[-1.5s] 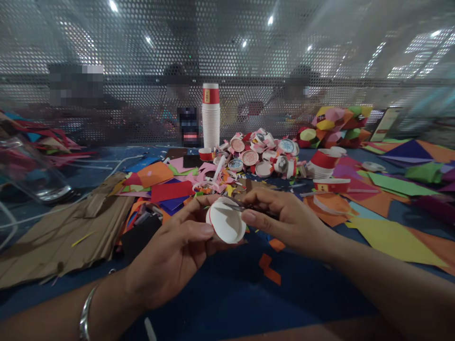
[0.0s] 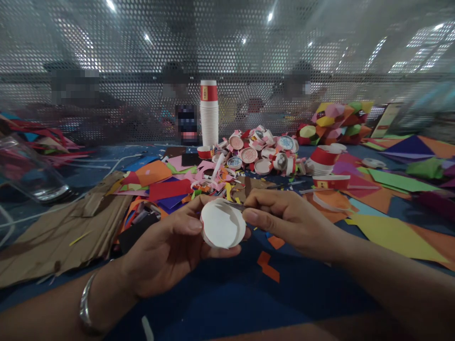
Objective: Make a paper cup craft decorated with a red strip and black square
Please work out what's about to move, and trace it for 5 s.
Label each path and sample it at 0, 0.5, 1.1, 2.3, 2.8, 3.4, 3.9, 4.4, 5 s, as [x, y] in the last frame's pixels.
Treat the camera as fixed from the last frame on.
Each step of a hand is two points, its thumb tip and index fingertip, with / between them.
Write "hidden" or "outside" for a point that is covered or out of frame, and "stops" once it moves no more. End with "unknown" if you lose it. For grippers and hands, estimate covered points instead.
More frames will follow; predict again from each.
white paper cup base with red rim: [223, 224] [223, 224] [225, 226] [226, 232] [225, 238] [228, 226] [228, 228] [230, 230] [221, 224]
small metal thread snips: [240, 206] [240, 206] [241, 206] [241, 209] [241, 213] [243, 205] [244, 207] [244, 207] [245, 192]
left hand: [206, 228]/[226, 205] [211, 223]/[233, 209] [212, 218]/[237, 211] [214, 217]/[244, 221] [213, 220]/[246, 229] [220, 230]/[238, 214] [222, 228]/[241, 217] [222, 228]/[244, 221] [232, 253]/[222, 209]
right hand: [239, 212]/[249, 227] [239, 213]/[250, 226] [240, 214]/[251, 225] [241, 217]/[251, 229] [241, 221]/[249, 228] [242, 215]/[250, 223] [241, 214]/[253, 224] [242, 216]/[254, 226] [245, 195]/[257, 210]

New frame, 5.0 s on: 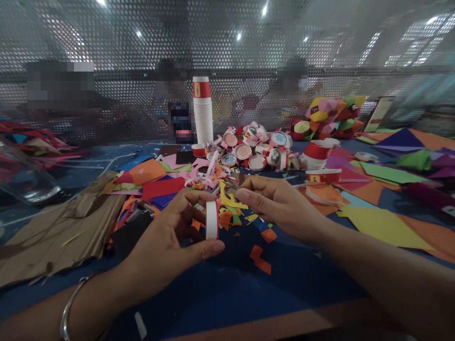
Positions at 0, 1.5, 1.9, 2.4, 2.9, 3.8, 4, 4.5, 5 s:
white paper cup base with red rim: [212, 221] [204, 209] [204, 208] [206, 207] [205, 209] [202, 205] [205, 209] stops
small metal thread snips: [235, 188] [229, 210] [223, 216] [223, 217] [224, 218] [224, 219] [226, 211] stops
left hand: [222, 249]/[213, 205] [216, 228]/[208, 190] [213, 224]/[211, 186] [210, 229]/[209, 184] [207, 230]/[209, 184] [213, 221]/[208, 185] [213, 226]/[211, 188] [213, 232]/[219, 193] [215, 224]/[216, 194]
right hand: [233, 190]/[247, 206] [218, 226]/[224, 225] [218, 222]/[225, 229] [218, 223]/[233, 235] [220, 224]/[237, 238] [221, 222]/[241, 237] [224, 216]/[240, 233] [223, 218]/[241, 236] [224, 214]/[243, 231]

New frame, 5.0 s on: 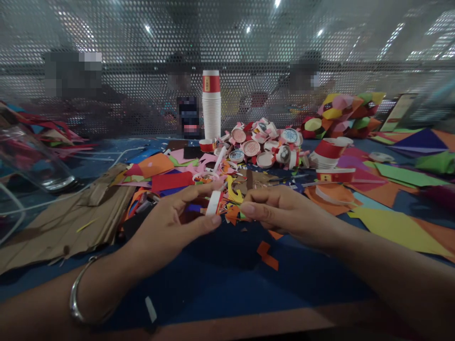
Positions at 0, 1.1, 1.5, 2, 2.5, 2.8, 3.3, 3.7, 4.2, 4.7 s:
white paper cup base with red rim: [214, 205] [231, 253] [227, 235] [224, 229] [225, 231] [224, 231] [219, 231] [218, 224] [221, 221] [226, 225]
small metal thread snips: [237, 204] [244, 211] [242, 204] [236, 212] [237, 218] [238, 217] [236, 213] [240, 195] [244, 203] [245, 200]
left hand: [224, 216]/[225, 187] [234, 256]/[229, 270] [234, 237]/[233, 246] [232, 229]/[234, 235] [225, 234]/[229, 244] [226, 232]/[226, 243] [221, 231]/[218, 243] [228, 228]/[223, 229] [233, 220]/[219, 213] [230, 221]/[237, 225]
right hand: [235, 206]/[252, 224] [230, 232]/[239, 235] [232, 216]/[239, 221] [234, 220]/[245, 224] [234, 228]/[256, 232] [234, 227]/[259, 233] [231, 220]/[256, 233] [238, 196]/[256, 215] [226, 226]/[233, 218] [232, 220]/[239, 221]

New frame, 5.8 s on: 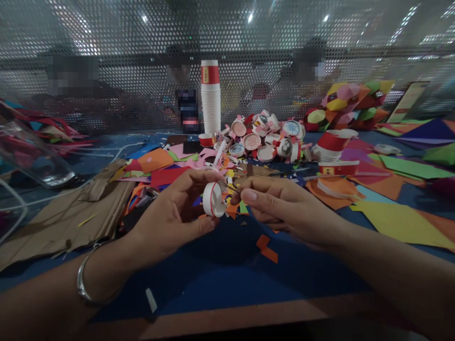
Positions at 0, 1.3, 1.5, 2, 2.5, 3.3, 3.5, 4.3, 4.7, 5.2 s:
white paper cup base with red rim: [214, 200] [211, 196] [210, 196] [210, 195] [212, 201] [212, 201] [213, 202] [216, 242] [218, 244] [211, 219]
small metal thread snips: [237, 192] [228, 212] [228, 212] [228, 212] [231, 206] [233, 200] [239, 196] [234, 209] [243, 204] [232, 203]
left hand: [226, 220]/[222, 181] [223, 218]/[217, 178] [224, 218]/[217, 179] [222, 214]/[214, 177] [216, 217]/[223, 181] [221, 219]/[223, 178] [221, 205]/[228, 199] [240, 246]/[230, 247] [238, 243]/[226, 257] [223, 214]/[217, 229]
right hand: [238, 189]/[240, 207] [224, 220]/[242, 230] [224, 221]/[244, 232] [226, 221]/[244, 230] [227, 208]/[245, 227] [232, 209]/[249, 225] [231, 209]/[248, 213] [223, 231]/[243, 233] [222, 235]/[237, 231] [229, 213]/[230, 214]

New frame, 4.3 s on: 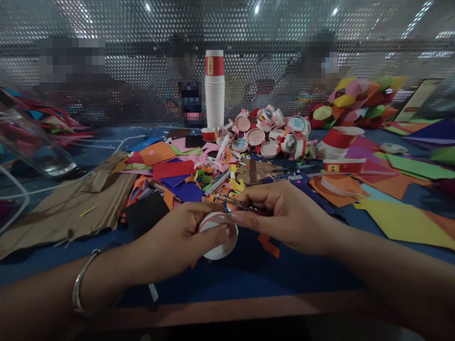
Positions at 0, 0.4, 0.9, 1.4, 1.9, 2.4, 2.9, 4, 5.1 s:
white paper cup base with red rim: [218, 235] [220, 236] [213, 212] [215, 213] [215, 216] [215, 217] [216, 215] [216, 224] [202, 193]
small metal thread snips: [237, 203] [247, 197] [236, 196] [232, 206] [231, 205] [232, 202] [232, 197] stops
left hand: [242, 240]/[231, 241] [240, 237]/[228, 250] [226, 207]/[219, 222] [223, 212]/[225, 223] [230, 215]/[223, 233] [234, 216]/[223, 232] [230, 205]/[229, 221] [233, 207]/[231, 220] [216, 197]/[194, 201]
right hand: [225, 224]/[245, 227] [225, 227]/[240, 224] [232, 205]/[232, 208] [228, 218]/[237, 221] [229, 215]/[246, 226] [231, 210]/[249, 225] [231, 208]/[245, 222] [235, 206]/[244, 228] [232, 201]/[254, 219]

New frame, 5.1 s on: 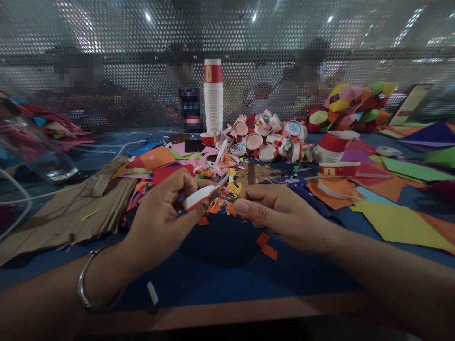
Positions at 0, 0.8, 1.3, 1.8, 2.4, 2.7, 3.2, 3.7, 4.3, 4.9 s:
white paper cup base with red rim: [201, 197] [203, 205] [211, 215] [216, 231] [217, 232] [218, 233] [215, 212] [208, 202] [214, 205] [216, 211]
small metal thread snips: [232, 199] [230, 205] [247, 192] [239, 204] [243, 193] [245, 192] [241, 191] [230, 193] [232, 198] [232, 205]
left hand: [215, 200]/[193, 205] [213, 209]/[192, 214] [226, 207]/[222, 217] [233, 223]/[231, 230] [234, 218]/[224, 238] [230, 222]/[222, 242] [222, 210]/[222, 216] [218, 203]/[216, 207] [221, 211]/[226, 203] [220, 216]/[230, 211]
right hand: [229, 204]/[252, 222] [228, 208]/[246, 232] [226, 207]/[246, 210] [223, 221]/[232, 220] [228, 223]/[233, 215] [232, 221]/[236, 218] [229, 206]/[238, 202] [231, 205]/[236, 203] [232, 207]/[234, 211] [232, 216]/[234, 215]

